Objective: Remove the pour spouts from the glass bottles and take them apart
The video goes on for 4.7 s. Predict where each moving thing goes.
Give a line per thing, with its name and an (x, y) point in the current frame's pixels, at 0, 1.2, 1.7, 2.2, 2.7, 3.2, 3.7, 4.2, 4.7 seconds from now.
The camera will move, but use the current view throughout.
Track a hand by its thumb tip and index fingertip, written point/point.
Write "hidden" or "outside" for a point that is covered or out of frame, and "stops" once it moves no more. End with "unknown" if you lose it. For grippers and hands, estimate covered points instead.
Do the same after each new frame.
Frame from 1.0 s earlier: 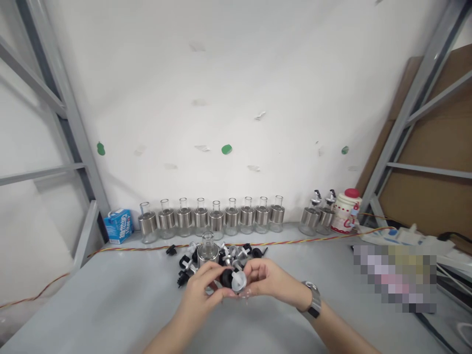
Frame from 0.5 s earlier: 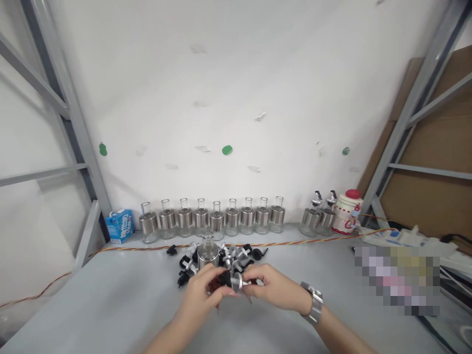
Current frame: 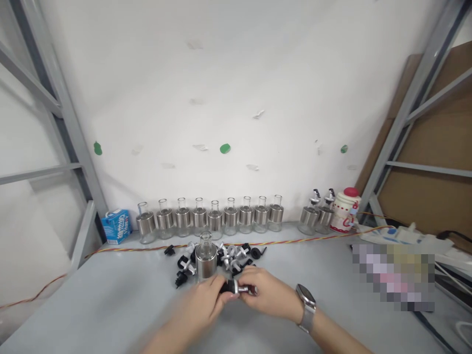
black and silver pour spout: (234, 287) (231, 284) (232, 281) (231, 284) (232, 288) (231, 284) (235, 276) (234, 277) (232, 273)
left hand: (231, 292)/(227, 294) (229, 284)/(225, 296) (229, 284)/(226, 299) (229, 280)/(225, 300) (230, 284)/(228, 301) (231, 287)/(228, 302) (237, 297)/(226, 301) (236, 288)/(234, 272) (228, 271)/(233, 286)
right hand: (244, 295)/(247, 302) (237, 280)/(244, 295) (238, 266)/(245, 287) (238, 276)/(243, 293) (245, 289)/(244, 304) (239, 278)/(245, 296) (237, 269)/(254, 290) (236, 269)/(243, 296) (241, 267)/(239, 282)

